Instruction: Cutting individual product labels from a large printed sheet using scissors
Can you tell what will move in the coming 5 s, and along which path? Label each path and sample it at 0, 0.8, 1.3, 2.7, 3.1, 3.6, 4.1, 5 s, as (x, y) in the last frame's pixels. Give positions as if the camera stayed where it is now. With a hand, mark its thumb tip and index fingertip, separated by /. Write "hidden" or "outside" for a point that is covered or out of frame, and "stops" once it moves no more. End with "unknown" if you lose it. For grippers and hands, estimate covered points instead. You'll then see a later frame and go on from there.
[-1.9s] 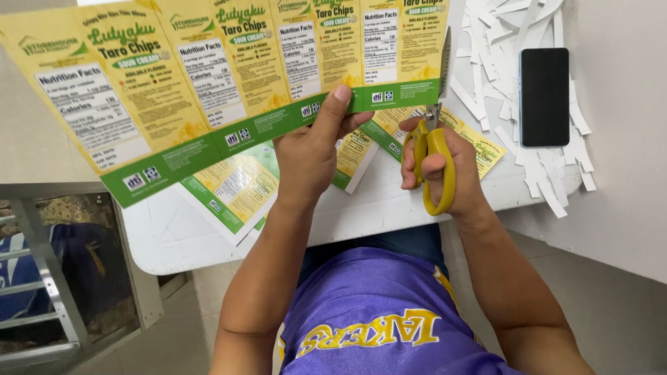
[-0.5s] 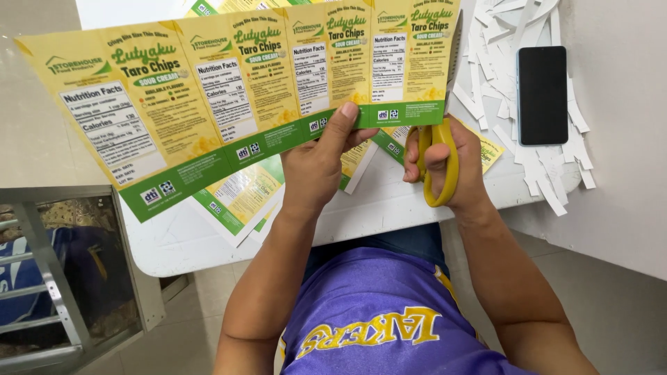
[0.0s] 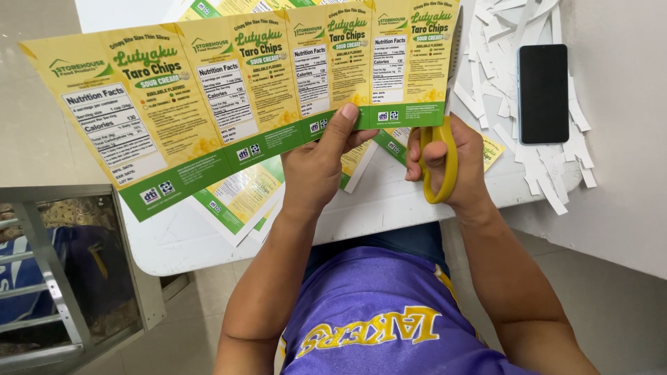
yellow-handled scissors: (439, 127) (445, 121) (478, 106) (527, 144) (465, 159) (444, 165) (441, 151) (459, 154)
yellow-green label strip: (273, 91) (282, 86) (296, 69) (410, 139) stops
yellow-green label strip: (354, 159) (354, 159) (354, 159) (354, 159) (270, 146) (254, 146) (235, 149) (294, 66)
left hand: (351, 111)/(351, 93) (353, 115)/(355, 102) (351, 108)/(342, 94) (276, 106)/(217, 67) (248, 116)/(193, 54) (209, 84)/(190, 91) (45, 97)/(4, 67) (336, 87)/(336, 79)
right hand: (433, 148)/(416, 139) (437, 131)/(416, 127) (537, 97)/(440, 113) (507, 159)/(530, 131) (444, 186)/(475, 133) (425, 193)/(443, 146) (397, 176)/(405, 138) (450, 185)/(431, 149)

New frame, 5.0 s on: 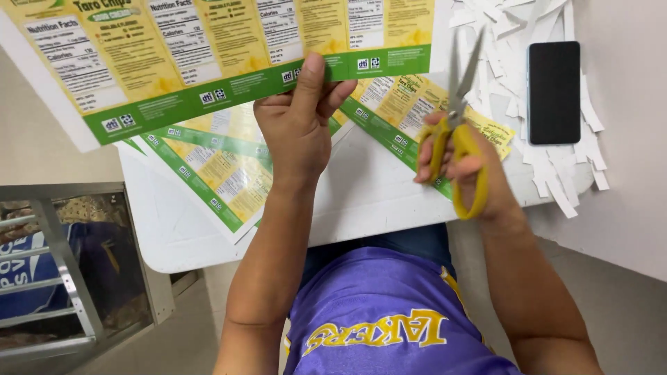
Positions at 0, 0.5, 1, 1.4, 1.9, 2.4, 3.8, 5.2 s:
yellow-handled scissors: (453, 125) (443, 116) (440, 115) (440, 116) (439, 116) (438, 116) (442, 118) (446, 116)
yellow-green label strip: (255, 36) (267, 44) (266, 47) (268, 47) (269, 48) (269, 48) (276, 51) (285, 60)
left hand: (319, 62)/(320, 55) (333, 63)/(332, 48) (335, 65)/(336, 55) (333, 65)/(331, 54) (334, 67)/(333, 53) (334, 69)/(333, 56) (338, 72)/(335, 63) (344, 89)/(346, 79)
right hand: (445, 158)/(426, 122) (455, 160)/(418, 115) (451, 159)/(413, 113) (452, 161)/(413, 115) (453, 160)/(411, 114) (450, 161)/(412, 117) (436, 164)/(418, 121) (448, 148)/(419, 114)

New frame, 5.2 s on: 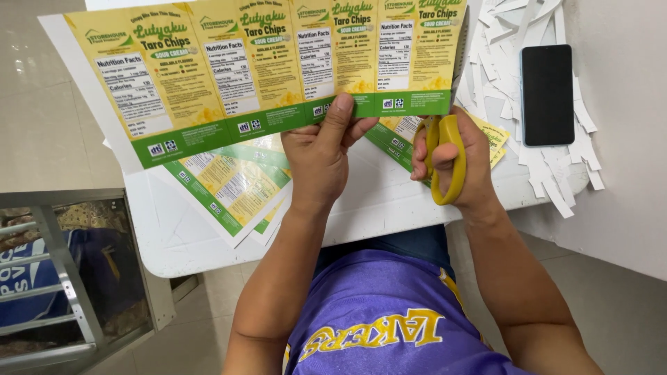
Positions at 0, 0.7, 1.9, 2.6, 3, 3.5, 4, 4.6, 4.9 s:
yellow-handled scissors: (442, 123) (443, 123) (453, 93) (516, 69) (453, 117) (499, 96) (505, 89) (433, 142) (436, 125)
yellow-green label strip: (287, 71) (294, 73) (303, 44) (324, 71) (284, 72) (383, 159) (343, 78) (254, 31) (269, 35)
left hand: (344, 98)/(345, 88) (347, 101)/(348, 91) (349, 78)/(352, 73) (295, 110)/(278, 85) (222, 76)/(202, 60) (348, 152)/(363, 127) (363, 125)/(361, 115) (294, 68)/(304, 77) (306, 75)/(313, 76)
right hand: (444, 155)/(416, 121) (440, 153)/(422, 124) (438, 97)/(426, 102) (461, 100)/(483, 72) (412, 156)/(430, 135) (447, 127)/(461, 108) (449, 92)/(470, 80) (443, 188)/(408, 139) (443, 171)/(409, 126)

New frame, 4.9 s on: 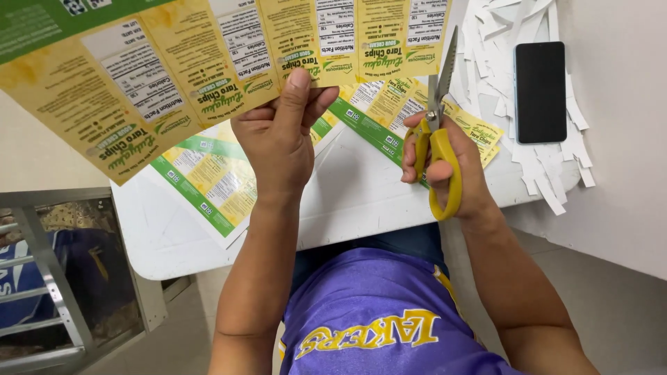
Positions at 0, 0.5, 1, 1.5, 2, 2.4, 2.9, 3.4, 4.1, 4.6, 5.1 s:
yellow-handled scissors: (434, 127) (435, 125) (435, 124) (435, 123) (434, 122) (435, 122) (435, 122) (434, 106) (435, 103) (439, 94) (441, 91)
right hand: (442, 174)/(406, 127) (447, 172)/(408, 124) (447, 171)/(408, 123) (446, 168)/(407, 123) (440, 170)/(407, 125) (438, 167)/(409, 126) (427, 163)/(411, 127) (443, 148)/(407, 108) (431, 145)/(410, 103) (440, 130)/(408, 97) (437, 122)/(416, 101)

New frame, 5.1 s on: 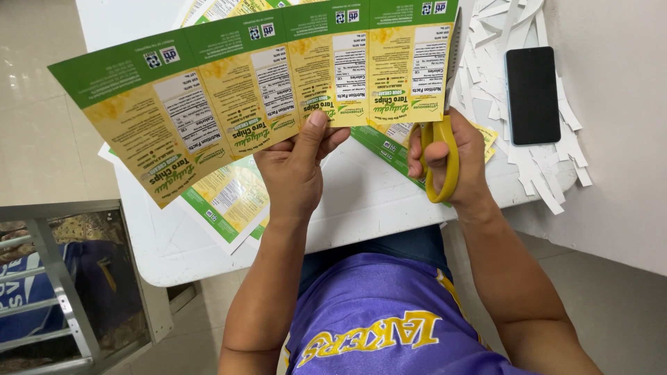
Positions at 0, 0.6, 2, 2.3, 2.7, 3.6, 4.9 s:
yellow-handled scissors: (438, 125) (437, 131) (467, 106) (439, 141) (506, 161) (460, 156) (448, 110)
yellow-green label strip: (287, 83) (289, 89) (291, 77) (290, 143) (362, 139) (379, 110) (379, 110)
yellow-green label strip: (235, 163) (235, 163) (235, 163) (235, 163) (235, 163) (210, 141) (234, 138)
left hand: (318, 117)/(313, 108) (318, 124)/(314, 114) (323, 112)/(327, 113) (280, 162)/(268, 142) (344, 152)/(345, 144) (186, 103)/(141, 95) (69, 134)/(42, 99)
right hand: (435, 152)/(415, 132) (431, 157)/(415, 133) (436, 120)/(438, 104) (400, 173)/(417, 143) (458, 174)/(486, 160) (426, 180)/(450, 155) (398, 142)/(414, 119)

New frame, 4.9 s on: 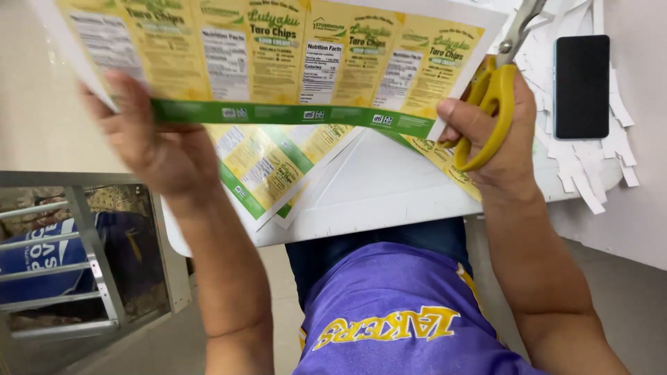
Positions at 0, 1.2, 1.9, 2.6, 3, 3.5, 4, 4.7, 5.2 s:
yellow-handled scissors: (500, 65) (451, 56) (445, 41) (447, 39) (447, 34) (447, 34) (450, 35) (454, 37) (454, 41)
yellow-green label strip: (287, 63) outside outside outside outside outside outside outside outside
left hand: (122, 82)/(99, 48) outside (300, 11)/(299, 2) (308, 13)/outside (305, 8)/outside (300, 5)/outside (302, 3)/outside (311, 21)/(312, 18) (317, 33)/(317, 30)
right hand: (441, 102)/(460, 78) (458, 92)/(421, 63) (450, 74)/(416, 51) (454, 74)/(418, 49) (451, 71)/(420, 46) (440, 74)/(420, 45) (437, 77)/(422, 45) (447, 73)/(422, 47) (445, 74)/(424, 49)

